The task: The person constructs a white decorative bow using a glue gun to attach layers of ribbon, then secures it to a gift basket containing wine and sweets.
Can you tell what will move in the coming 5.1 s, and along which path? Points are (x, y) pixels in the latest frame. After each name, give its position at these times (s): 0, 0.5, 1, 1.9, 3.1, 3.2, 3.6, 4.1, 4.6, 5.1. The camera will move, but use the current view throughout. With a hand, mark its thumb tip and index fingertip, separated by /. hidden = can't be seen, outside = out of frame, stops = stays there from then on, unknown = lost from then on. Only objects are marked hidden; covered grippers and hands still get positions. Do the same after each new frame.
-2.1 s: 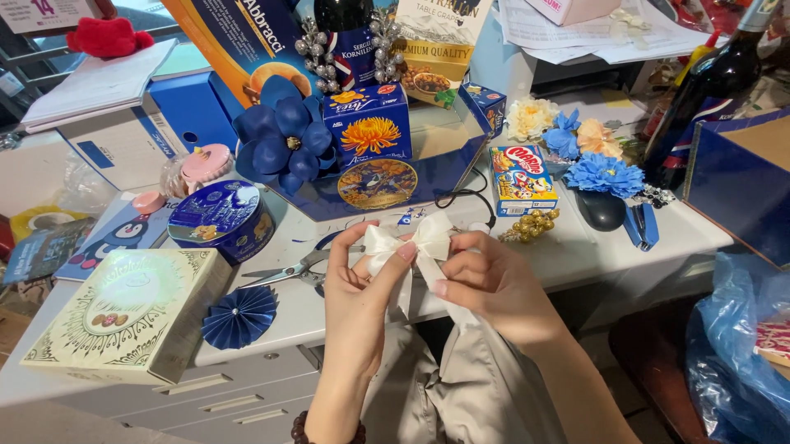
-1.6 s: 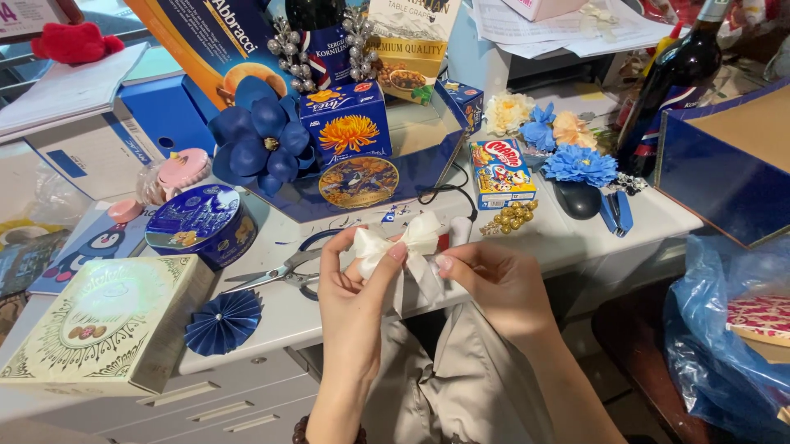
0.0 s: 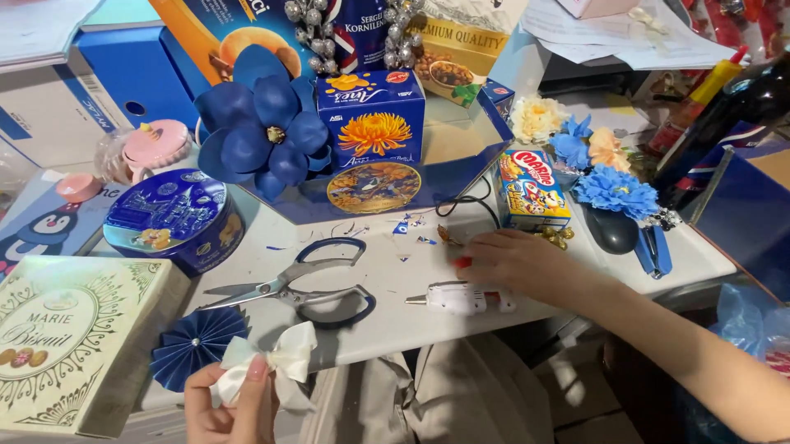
white ribbon bow: (270, 363) (299, 352) (337, 321) (334, 264) (367, 257) stops
white glue gun with red trigger: (467, 295) (575, 171) (523, 148) (466, 269) (465, 266) (463, 266) (464, 267) (464, 265) (468, 267) (470, 270)
left hand: (261, 363)/(234, 378) (298, 343)/(272, 346) (332, 320)/(306, 327) (328, 277)/(324, 297) (353, 270)/(349, 279) stops
right hand: (499, 270)/(463, 276) (560, 208)/(526, 183) (491, 218)/(480, 175) (450, 285)/(452, 268) (454, 285)/(462, 257) (453, 285)/(462, 257) (452, 286)/(459, 263) (451, 283)/(458, 261) (455, 285)/(462, 262) (458, 288)/(465, 264)

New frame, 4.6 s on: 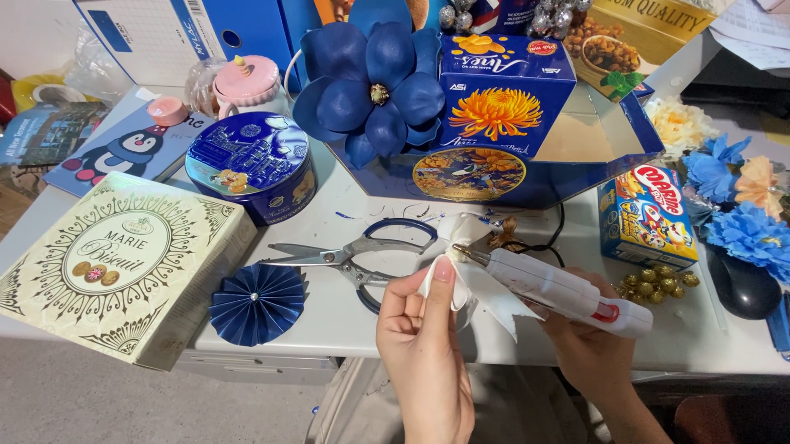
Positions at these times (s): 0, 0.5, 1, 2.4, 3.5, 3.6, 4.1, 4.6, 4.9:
white ribbon bow: (457, 257) (458, 257) (459, 258) (461, 259) (463, 261) (463, 262) (465, 264) (467, 266) (470, 270)
white glue gun with red trigger: (562, 291) (562, 294) (564, 292) (566, 298) (601, 303) (610, 301) (624, 307) (625, 320) (627, 326)
left hand: (441, 270)/(434, 276) (443, 271)/(434, 278) (444, 273)/(436, 279) (444, 272)/(437, 281) (445, 275)/(437, 283) (445, 275)/(438, 284) (445, 275)/(446, 281) (446, 278)/(439, 295) (450, 281)/(439, 299)
right hand: (539, 306)/(553, 282) (540, 309)/(555, 285) (546, 307)/(559, 284) (541, 315)/(561, 286) (567, 313)/(584, 291) (576, 313)/(599, 285) (584, 310)/(595, 293) (587, 318)/(594, 297) (588, 321)/(597, 299)

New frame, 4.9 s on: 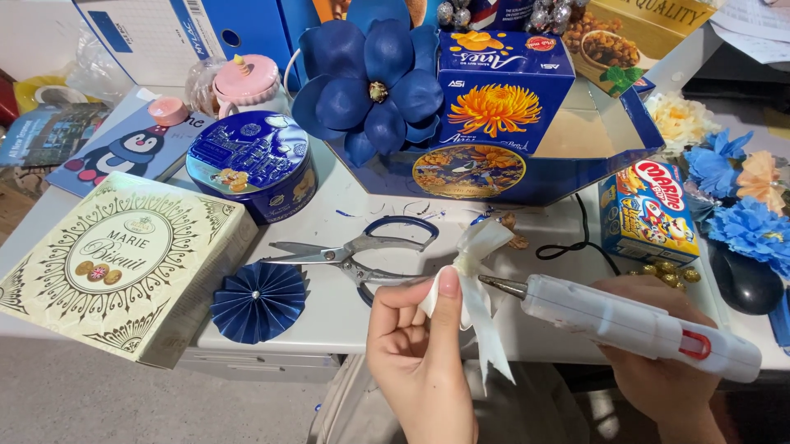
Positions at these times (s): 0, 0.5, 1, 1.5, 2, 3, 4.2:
white ribbon bow: (468, 268) (485, 271) (506, 269) (503, 279) (507, 284) (524, 283) (538, 287)
white glue gun with red trigger: (627, 323) (630, 322) (643, 318) (638, 316) (637, 316) (670, 312) (681, 315)
left hand: (448, 280)/(437, 298) (454, 288)/(440, 298) (474, 315)/(514, 311) (542, 320)/(497, 325) (439, 298)/(482, 329) (541, 310)/(508, 298) (534, 303)/(506, 317)
right hand: (587, 318)/(597, 296) (593, 316)/(604, 298) (600, 313)/(605, 293) (605, 315)/(617, 292) (603, 319)/(615, 292) (621, 319)/(643, 290) (640, 319)/(613, 327)

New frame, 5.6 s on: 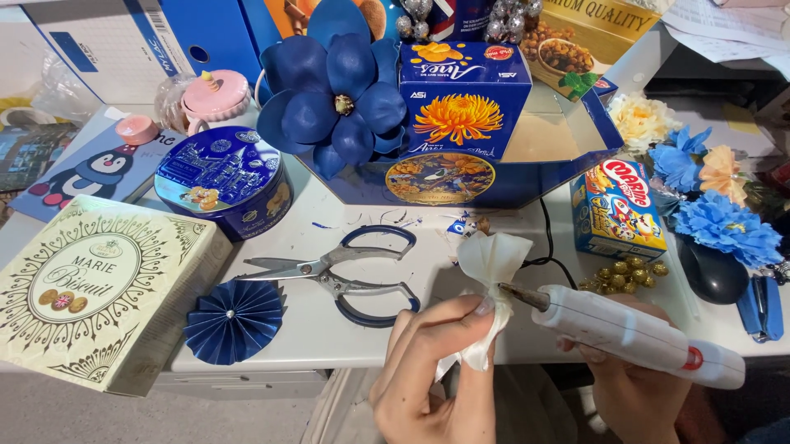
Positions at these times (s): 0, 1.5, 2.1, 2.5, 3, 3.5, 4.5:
white glue gun with red trigger: (623, 333) (639, 332) (645, 333) (646, 331) (646, 336) (634, 336) (627, 342)
left hand: (492, 316)/(497, 323) (485, 322)/(497, 326) (486, 332)/(505, 316) (489, 332)/(504, 320) (470, 329)/(499, 319) (483, 324)/(496, 326) (489, 315)/(480, 317)
right hand: (589, 334)/(592, 309) (598, 344)/(610, 304) (604, 336)/(606, 314) (606, 338)/(617, 309) (607, 347)/(617, 309) (591, 344)/(605, 308) (586, 337)/(596, 324)

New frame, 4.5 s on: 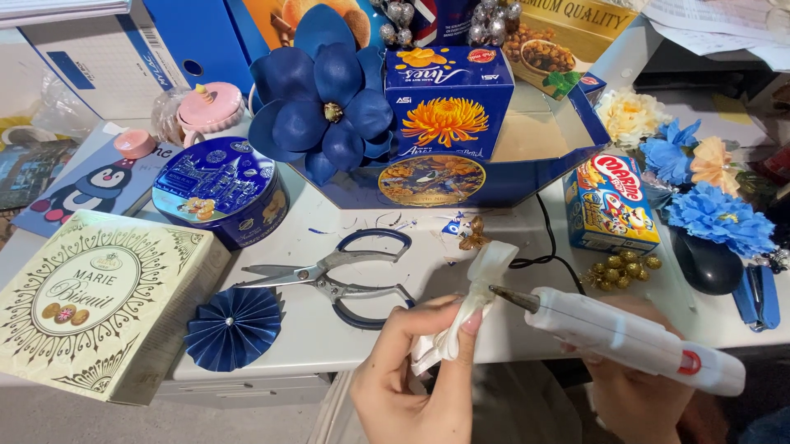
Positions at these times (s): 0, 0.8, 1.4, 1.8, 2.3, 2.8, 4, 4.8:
white ribbon bow: (475, 298) (478, 302) (474, 287) (476, 286) (472, 290) (413, 288) (417, 298) (471, 305)
white glue gun with red trigger: (620, 338) (607, 361) (623, 354) (619, 347) (614, 348) (591, 274) (525, 329) (525, 329)
left hand: (476, 315)/(468, 318) (488, 312)/(481, 323) (459, 317)/(474, 319) (452, 329)/(472, 319) (447, 329)/(463, 320) (384, 299)/(397, 302) (427, 349)/(433, 343) (449, 317)/(429, 294)
right hand: (579, 334)/(589, 320) (566, 346)/(578, 346) (630, 365)/(603, 336) (574, 338)/(596, 322) (572, 340)/(595, 325) (592, 290)/(578, 298) (535, 307)/(508, 273) (503, 295)/(490, 285)

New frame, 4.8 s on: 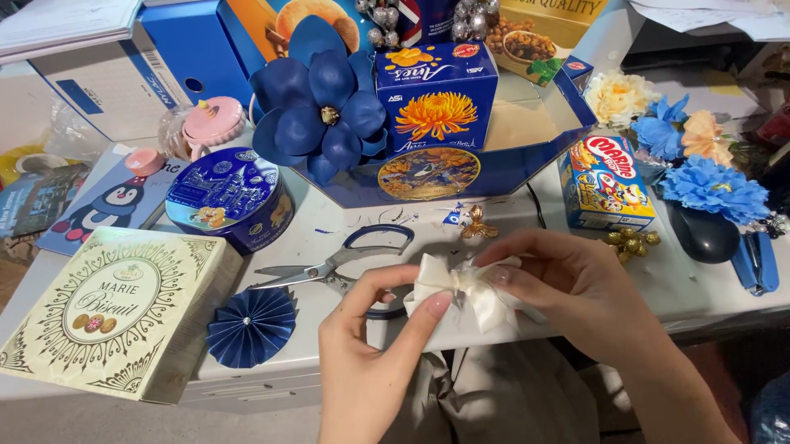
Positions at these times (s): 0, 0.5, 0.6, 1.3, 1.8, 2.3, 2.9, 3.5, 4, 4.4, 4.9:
white ribbon bow: (463, 286) (462, 275) (458, 271) (470, 285) (486, 297) (509, 303) (514, 291) (483, 261) (548, 307) (509, 285) (501, 254)
left hand: (440, 297)/(422, 278) (442, 286)/(418, 253) (439, 284)/(416, 250) (446, 298)/(432, 292) (461, 309)/(443, 313) (481, 307)/(481, 308) (480, 302)/(480, 305) (454, 294)/(460, 289) (522, 356)/(521, 350) (485, 318)/(480, 323) (525, 322)/(483, 317)
right hand: (493, 275)/(481, 267) (483, 289)/(493, 232) (495, 276)/(502, 227) (507, 270)/(506, 253) (527, 277)/(516, 241) (536, 296)/(531, 256) (577, 283)/(557, 247) (701, 267)/(696, 258) (611, 310)/(602, 245) (590, 201)/(558, 185) (553, 273)/(545, 257)

